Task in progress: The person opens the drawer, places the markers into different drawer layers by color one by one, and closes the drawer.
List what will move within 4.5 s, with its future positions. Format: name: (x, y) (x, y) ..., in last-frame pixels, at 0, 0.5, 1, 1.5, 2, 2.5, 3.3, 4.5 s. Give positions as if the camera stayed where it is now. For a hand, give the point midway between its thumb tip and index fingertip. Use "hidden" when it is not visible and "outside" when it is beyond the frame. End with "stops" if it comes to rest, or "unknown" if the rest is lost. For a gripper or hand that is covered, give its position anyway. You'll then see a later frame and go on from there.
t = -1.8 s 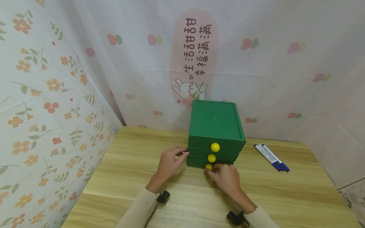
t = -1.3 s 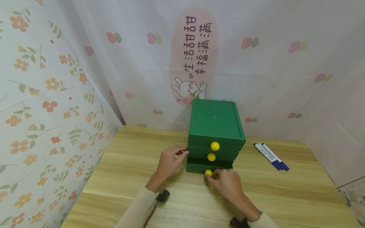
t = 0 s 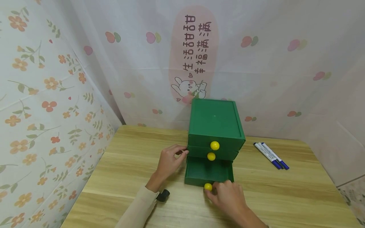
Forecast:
white marker with blue cap: (267, 156) (267, 156) (267, 156) (267, 156) (267, 156) (267, 156) (267, 156) (259, 163)
right hand: (213, 195) (213, 205) (217, 199) (242, 172) (266, 160) (274, 161) (272, 161) (268, 171)

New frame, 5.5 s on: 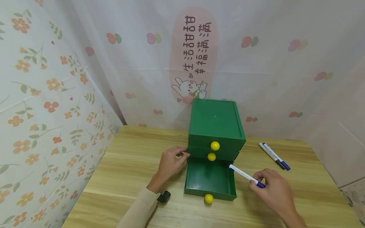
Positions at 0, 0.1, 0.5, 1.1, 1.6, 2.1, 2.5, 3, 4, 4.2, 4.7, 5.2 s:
white marker with blue cap: (247, 176) (244, 175) (227, 170) (210, 171) (207, 173) (205, 176) (202, 181) stops
right hand: (256, 183) (252, 182) (237, 176) (220, 174) (216, 176) (214, 180) (211, 183) (209, 186) (260, 161) (273, 155) (285, 156) (284, 156)

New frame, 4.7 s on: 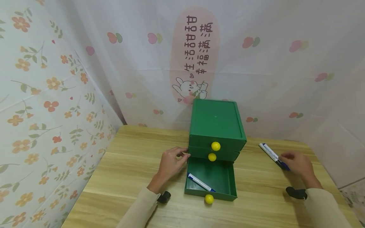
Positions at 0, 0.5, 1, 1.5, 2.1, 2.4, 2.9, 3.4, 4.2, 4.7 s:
white marker with blue cap: (276, 156) (277, 156) (278, 157) (279, 155) (264, 158) (262, 162) (254, 171) (250, 176) (226, 173) (213, 171)
right hand: (285, 157) (284, 157) (284, 158) (283, 159) (272, 162) (267, 166) (260, 175) (255, 181) (235, 176) (224, 175)

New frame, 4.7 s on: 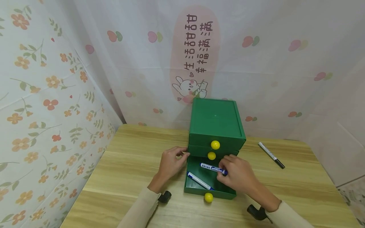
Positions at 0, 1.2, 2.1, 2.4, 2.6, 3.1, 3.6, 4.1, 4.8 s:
white marker with blue cap: (214, 168) (207, 175) (201, 175) (201, 175) (201, 175) (200, 175) (202, 175) (201, 176) (203, 173)
right hand: (223, 173) (218, 179) (212, 180) (211, 180) (211, 180) stops

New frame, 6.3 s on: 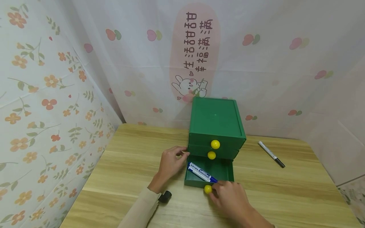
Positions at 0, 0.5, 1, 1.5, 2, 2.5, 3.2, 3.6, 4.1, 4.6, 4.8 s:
green bottom drawer with yellow knob: (209, 174) (209, 169) (207, 164) (206, 161) (204, 162) (204, 162) hidden hidden hidden hidden hidden
green middle drawer with yellow knob: (213, 152) (213, 152) (213, 152) (213, 152) (212, 152) (212, 154) (213, 159) (213, 163) (213, 165) (214, 169) (214, 169)
right hand: (214, 195) (215, 181) (215, 171) (215, 166) (214, 161) (215, 162) (216, 175) (215, 183) (215, 184) (217, 194) (222, 191)

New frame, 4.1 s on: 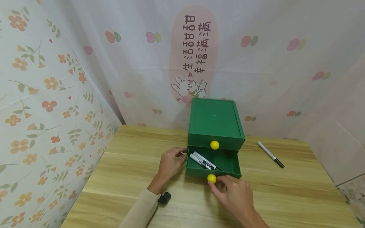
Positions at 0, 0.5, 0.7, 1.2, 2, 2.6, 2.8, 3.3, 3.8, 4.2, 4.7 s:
right hand: (215, 185) (216, 194) (222, 191) (252, 160) (275, 156) (275, 157) (275, 157) (274, 156) (274, 154) (273, 155) (272, 160)

